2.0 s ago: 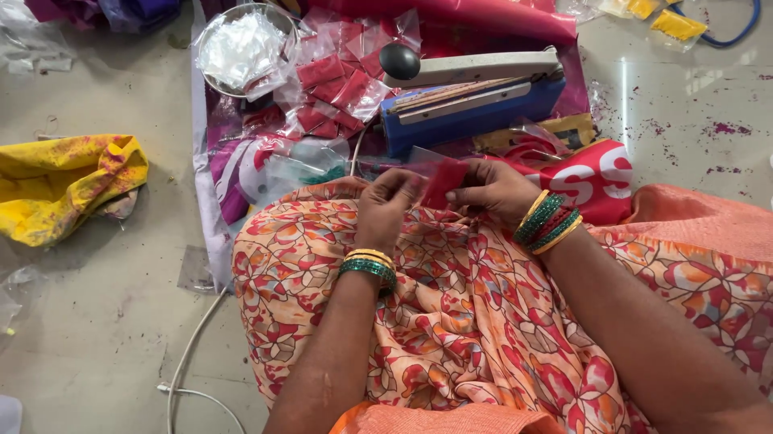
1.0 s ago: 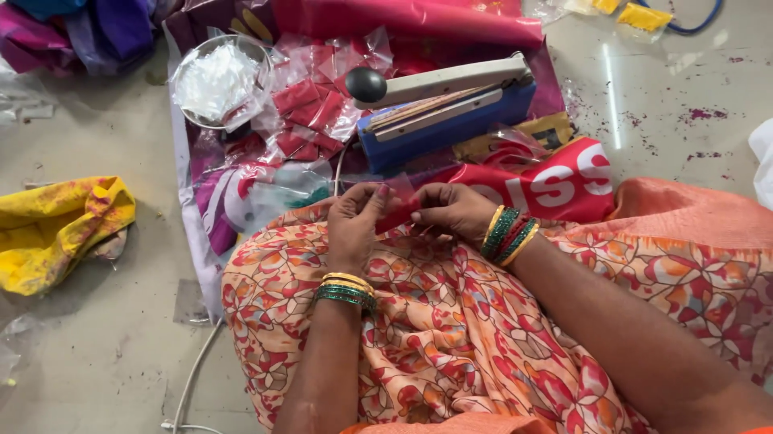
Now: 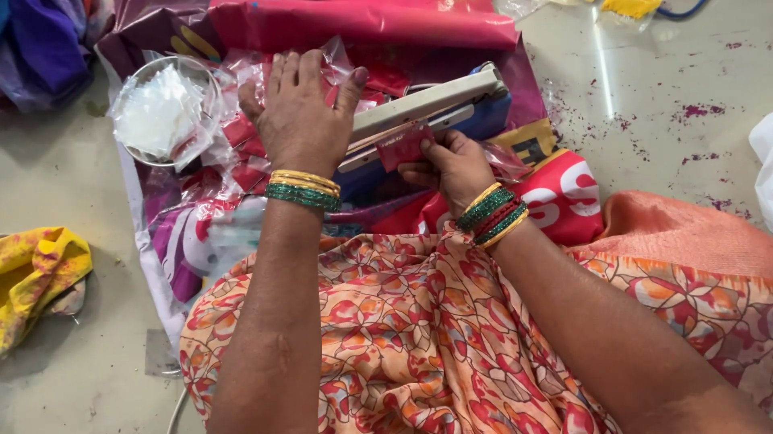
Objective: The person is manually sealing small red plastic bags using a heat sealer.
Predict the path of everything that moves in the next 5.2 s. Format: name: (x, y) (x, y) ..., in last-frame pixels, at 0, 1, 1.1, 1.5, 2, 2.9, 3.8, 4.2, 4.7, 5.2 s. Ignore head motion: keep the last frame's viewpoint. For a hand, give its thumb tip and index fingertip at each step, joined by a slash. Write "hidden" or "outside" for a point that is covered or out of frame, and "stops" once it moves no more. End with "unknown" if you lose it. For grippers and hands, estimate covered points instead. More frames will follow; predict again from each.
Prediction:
small red plastic bag: (405, 146) (408, 133) (409, 133) (412, 129) (408, 149) (351, 268) (364, 282) (272, 251) (261, 186) (261, 186)
small red plastic bag: (504, 162) (504, 162) (504, 162) (504, 162) (504, 162) (504, 162) (504, 162) (504, 162) (494, 156) (483, 149)
blue heat sealer with grey lever: (417, 133) (423, 126) (425, 125) (428, 121) (414, 133) (398, 171) stops
left hand: (363, 75)/(313, 51) (354, 89)/(305, 64) (352, 88)/(304, 69) (355, 92)/(311, 74) (349, 101)/(286, 49) (353, 249)/(355, 241) (359, 250)/(359, 250) (260, 216)/(272, 220) (330, 215)/(296, 192) (356, 236)/(354, 225)
right hand: (428, 138)/(419, 139) (432, 125)/(427, 126) (442, 117)/(433, 123) (462, 108)/(438, 123) (436, 139)/(430, 144) (394, 239)/(390, 231) (402, 231)/(403, 226) (403, 243)/(408, 250) (506, 156)/(495, 138) (529, 156)/(504, 140)

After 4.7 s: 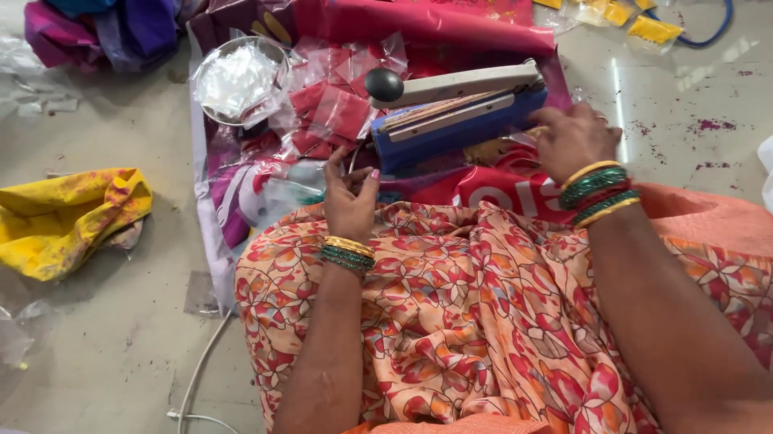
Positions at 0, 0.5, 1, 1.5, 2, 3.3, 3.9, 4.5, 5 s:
small red plastic bag: (525, 141) (518, 130) (509, 117) (432, 179) (440, 186) (426, 181) (430, 177) (428, 173) (422, 165)
left hand: (374, 173)/(346, 150) (396, 194)/(395, 186) (417, 199)/(414, 184) (411, 190)/(410, 182) (423, 198)/(421, 194) (400, 175)/(401, 177) (412, 176)/(412, 176) (410, 173)/(408, 176) (396, 164)/(396, 164)
right hand: (540, 137)/(531, 121) (560, 141)/(537, 127) (531, 133)/(524, 121) (458, 189)/(453, 173) (450, 188)/(446, 185) (454, 172)/(449, 174) (451, 178)/(447, 175) (452, 169)/(451, 169) (437, 190)/(428, 181)

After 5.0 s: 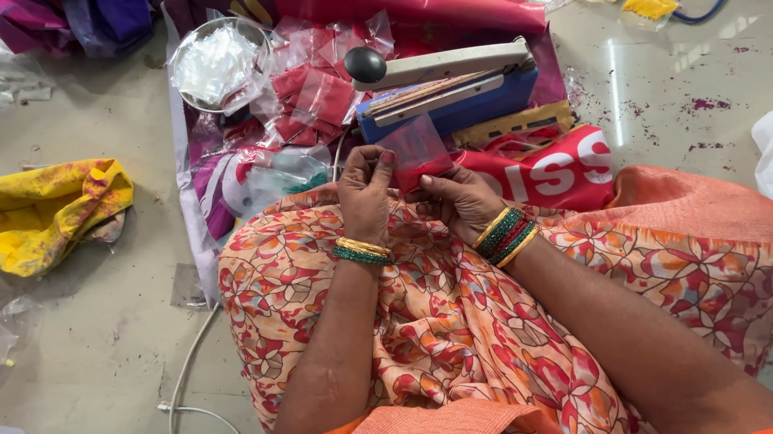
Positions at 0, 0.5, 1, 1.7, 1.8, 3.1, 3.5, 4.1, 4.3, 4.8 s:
small red plastic bag: (415, 154) (418, 150) (439, 109) (448, 97) (450, 96) (450, 94) (449, 90) (451, 96) (431, 117) (405, 170)
blue heat sealer with grey lever: (446, 98) (458, 97) (458, 88) (458, 87) (460, 88) (462, 91) (449, 100) stops
left hand: (388, 153)/(388, 153) (385, 63)/(371, 57) (415, 26)/(380, 24) (411, 37)/(366, 21) (410, 39)/(370, 31) (417, 42)/(375, 22) (389, 165)/(369, 141) (403, 169)/(405, 169) (403, 173)/(404, 163) (391, 177)/(392, 173)
right hand: (430, 179)/(421, 170) (428, 157)/(425, 158) (444, 112)/(437, 110) (453, 96)/(445, 95) (454, 95)/(446, 95) (472, 86)/(444, 105) (458, 85)/(444, 102) (459, 98)/(451, 96) (444, 126)/(436, 122) (422, 180)/(419, 168)

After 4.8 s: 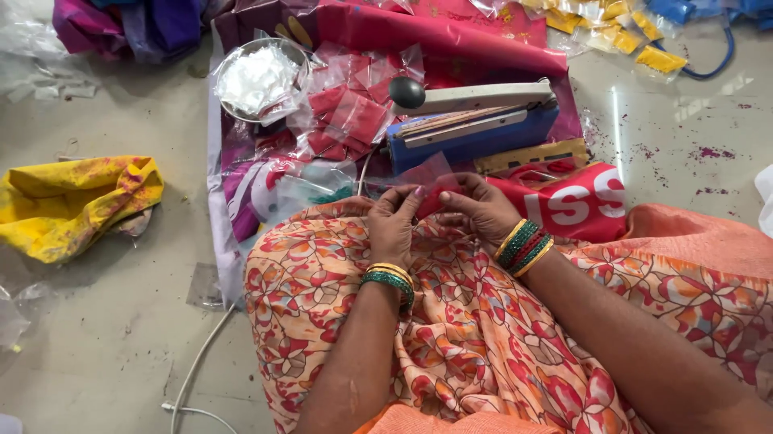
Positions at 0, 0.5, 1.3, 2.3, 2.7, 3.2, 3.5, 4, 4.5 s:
left hand: (418, 190)/(418, 187) (420, 190)/(427, 189) (425, 192)/(432, 192) (433, 199)/(424, 199) (431, 200)/(423, 190) (434, 200)/(429, 194) (433, 197)/(429, 191) (414, 182)/(419, 186) (421, 187)/(417, 184)
right hand: (447, 195)/(444, 184) (461, 187)/(461, 182) (452, 199)/(451, 195) (450, 199)/(453, 196) (455, 192)/(456, 191) (448, 199)/(454, 190) (453, 189)/(455, 190) (457, 182)/(453, 185) (449, 193)/(450, 186)

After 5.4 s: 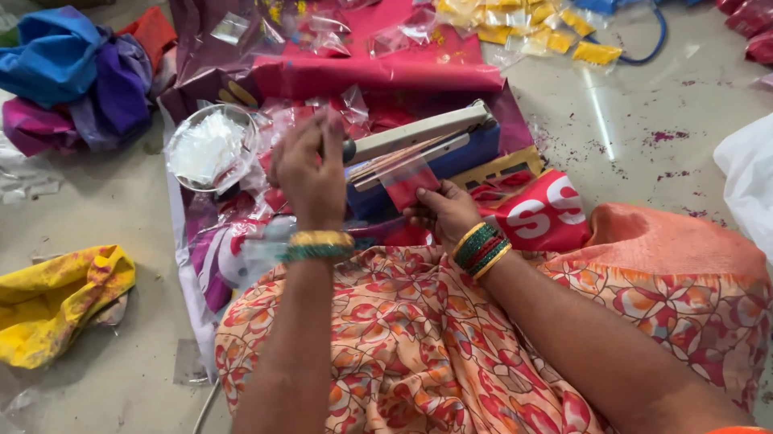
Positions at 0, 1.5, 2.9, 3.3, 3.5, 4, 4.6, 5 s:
small red plastic bag: (408, 182) (421, 152) (418, 160) (403, 173) (377, 214) (384, 247) (381, 244) (380, 232)
blue heat sealer with grey lever: (419, 157) (429, 145) (410, 158) stops
left hand: (331, 128)/(325, 125) (372, 119)/(334, 105) (358, 248)/(363, 243) (365, 240)/(368, 236) (364, 241)/(363, 228) (374, 245)/(374, 241) (355, 239)/(363, 235) (380, 251)/(374, 241)
right hand: (422, 187)/(419, 187) (450, 140)/(437, 148) (434, 160)/(432, 163) (423, 176)/(419, 173) (402, 218)/(397, 213) (394, 238)/(391, 233) (398, 234)/(398, 231) (397, 256)/(391, 241)

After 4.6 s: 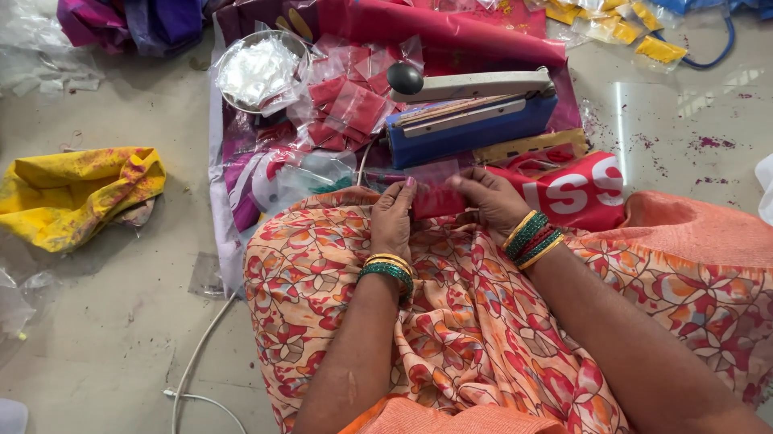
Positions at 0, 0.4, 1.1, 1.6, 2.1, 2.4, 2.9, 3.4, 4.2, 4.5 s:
small red plastic bag: (435, 190) (436, 180) (430, 177) (432, 177) (433, 183) (431, 172) (436, 179) (416, 190) (457, 163) (445, 178)
left hand: (410, 181)/(417, 181) (431, 198)/(426, 189) (433, 195)/(426, 187) (432, 196)/(425, 185) (422, 184)/(421, 182) (426, 189)/(418, 186) (342, 179)/(400, 160) (339, 179)/(412, 151) (444, 167)/(434, 159) (433, 171)/(430, 169)
right hand: (456, 181)/(454, 181) (450, 204)/(444, 190) (447, 187)/(448, 189) (449, 193)/(450, 185) (453, 184)/(452, 179) (450, 188)/(452, 178) (460, 173)/(466, 161) (439, 192)/(435, 176) (464, 183)/(463, 169) (464, 172)/(464, 167)

